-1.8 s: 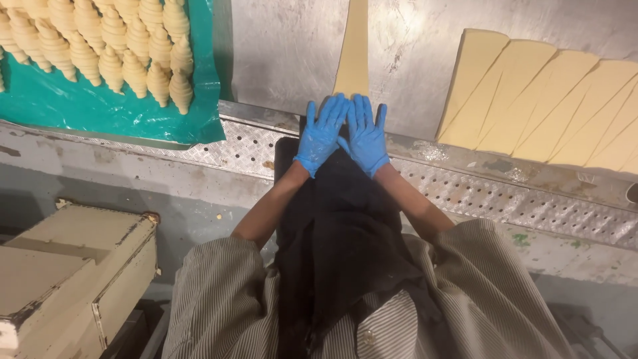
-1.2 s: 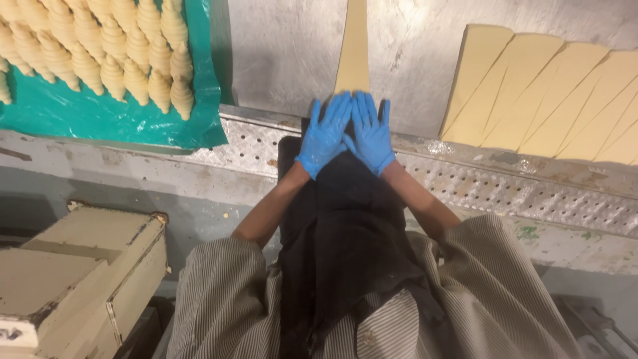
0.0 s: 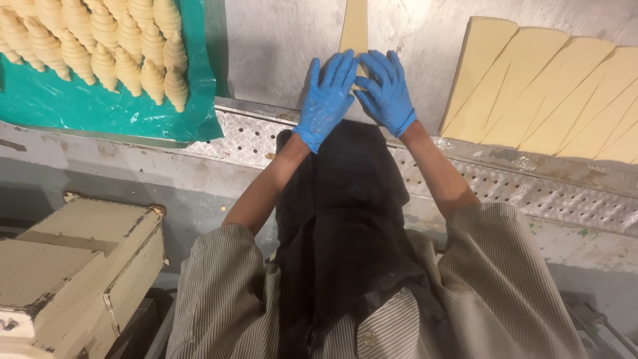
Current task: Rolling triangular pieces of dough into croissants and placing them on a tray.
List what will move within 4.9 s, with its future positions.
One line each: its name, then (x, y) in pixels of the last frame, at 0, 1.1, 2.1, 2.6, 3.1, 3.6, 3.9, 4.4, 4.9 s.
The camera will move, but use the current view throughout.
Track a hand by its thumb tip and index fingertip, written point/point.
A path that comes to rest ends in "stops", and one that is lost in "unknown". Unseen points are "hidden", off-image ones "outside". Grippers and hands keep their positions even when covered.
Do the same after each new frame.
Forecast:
dough triangle for a croissant: (356, 62) (358, 41) (375, 75) (379, 74) (387, 78) (379, 82) (375, 82) (370, 82) (375, 78)
left hand: (353, 100)/(353, 63) (359, 57)/(362, 24) (369, 86)/(375, 59) (375, 91)/(380, 57) (377, 91)/(385, 60) (380, 97)/(385, 66) (372, 99)/(376, 64) (372, 98)/(376, 66) (365, 97)/(370, 67)
right hand: (355, 93)/(357, 75) (360, 66)/(376, 20) (383, 78)/(396, 76) (394, 82)/(405, 75) (398, 85)/(408, 79) (392, 90)/(401, 86) (390, 87)/(398, 82) (389, 81)/(395, 78) (391, 66)/(397, 61)

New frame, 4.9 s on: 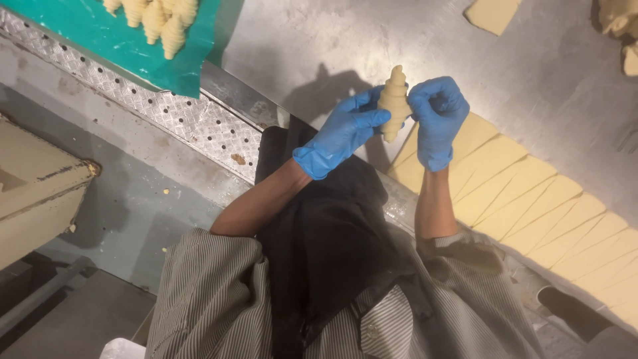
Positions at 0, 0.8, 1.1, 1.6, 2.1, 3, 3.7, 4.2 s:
dough triangle for a croissant: (395, 102) (120, 31) outside outside stops
dough triangle for a croissant: (495, 10) (495, 10) (495, 10) (495, 10) (556, 6) (453, 95) (360, 99) (361, 86)
left hand: (383, 113)/(393, 91) (129, 45)/(111, 14) outside outside (370, 93)/(390, 62) (442, 86)/(450, 86) (335, 135)/(346, 126) (350, 152)/(368, 110)
right hand: (411, 96)/(418, 93) (314, 37)/(336, 3) (345, 41)/(368, 17) (423, 66)/(462, 63) (487, 43)/(537, 4) (479, 128)/(464, 112) (373, 72)/(362, 64) (377, 52)/(368, 48)

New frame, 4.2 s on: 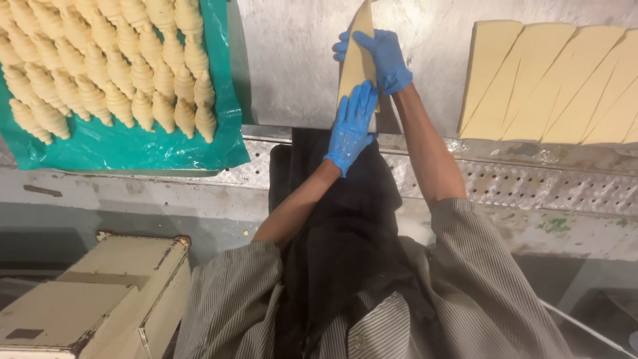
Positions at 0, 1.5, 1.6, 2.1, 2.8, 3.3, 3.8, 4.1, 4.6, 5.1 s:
dough triangle for a croissant: (358, 68) (363, 44) (363, 44) (363, 44) (353, 51) (349, 51) (354, 49) (353, 54) (349, 58) (350, 52)
left hand: (376, 134)/(374, 88) (377, 117)/(360, 63) (369, 117)/(338, 61) (362, 129)/(344, 75) (351, 126)/(351, 82) (358, 136)/(349, 84) (360, 122)/(350, 68) (352, 95)/(346, 59) (339, 79)/(343, 66) (337, 73)/(342, 52)
right hand: (355, 31)/(346, 31) outside (377, 34)/outside (363, 110)/(388, 71) (343, 126)/(356, 86) (349, 123)/(351, 88) (352, 104)/(351, 72) (353, 86)/(353, 73) (347, 83)/(350, 64) (345, 68)/(347, 50)

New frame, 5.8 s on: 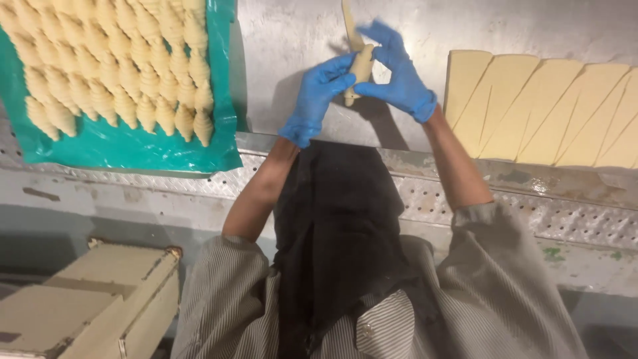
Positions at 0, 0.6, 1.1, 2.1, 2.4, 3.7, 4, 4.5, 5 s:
dough triangle for a croissant: (360, 70) (387, 98) (413, 100) (442, 76) (446, 70) (442, 74) (440, 74) (435, 74) (373, 72)
left hand: (353, 79)/(357, 59) (372, 100)/(378, 83) (412, 109)/(418, 87) (439, 81)/(448, 58) (443, 82)/(455, 58) (443, 78)/(450, 52) (436, 78)/(443, 56) (437, 81)/(438, 58) (370, 84)/(368, 61)
right hand: (355, 92)/(356, 55) (389, 114)/(401, 103) (427, 118)/(444, 108) (456, 83)/(463, 75) (457, 77)/(463, 71) (461, 72)/(470, 71) (459, 72)/(467, 72) (452, 72)/(463, 73) (385, 50)/(380, 31)

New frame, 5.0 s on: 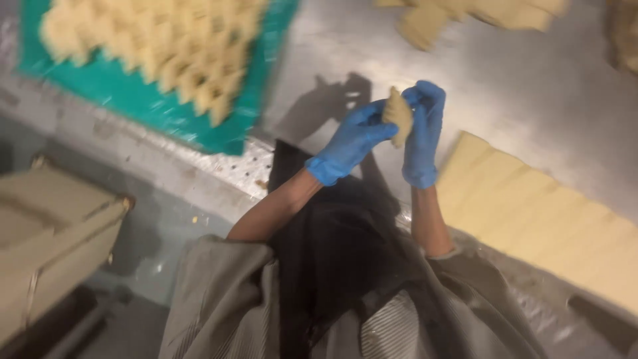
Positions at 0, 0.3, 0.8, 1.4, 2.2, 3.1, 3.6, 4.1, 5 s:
dough triangle for a croissant: (398, 116) (263, 95) (100, 39) (126, 36) stops
left hand: (392, 126)/(397, 105) (262, 102)/(259, 85) (124, 53)/(88, 29) (212, 66)/(198, 45) (481, 60)/(475, 49) (491, 23)/(480, 16) (492, 21)/(483, 7) (492, 24)/(486, 8) (492, 29)/(487, 18)
right hand: (416, 103)/(418, 85) (324, 87)/(322, 61) (367, 86)/(369, 90) (447, 45)/outside (479, 31)/(496, 11) (509, 16)/outside (514, 11)/outside outside outside

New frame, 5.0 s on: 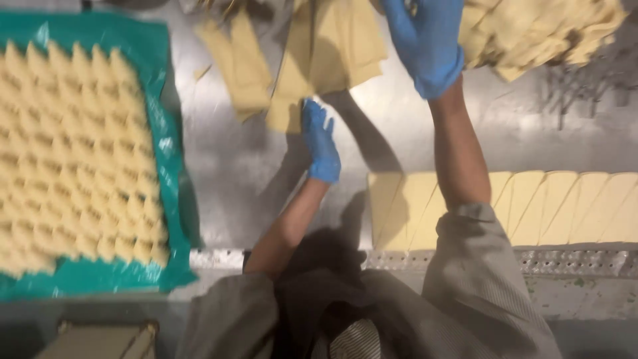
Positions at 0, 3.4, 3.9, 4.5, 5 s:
left hand: (314, 111)/(312, 100) (288, 245)/(256, 211) (285, 256)/(264, 219) (281, 257)/(280, 231) (282, 258)/(280, 225)

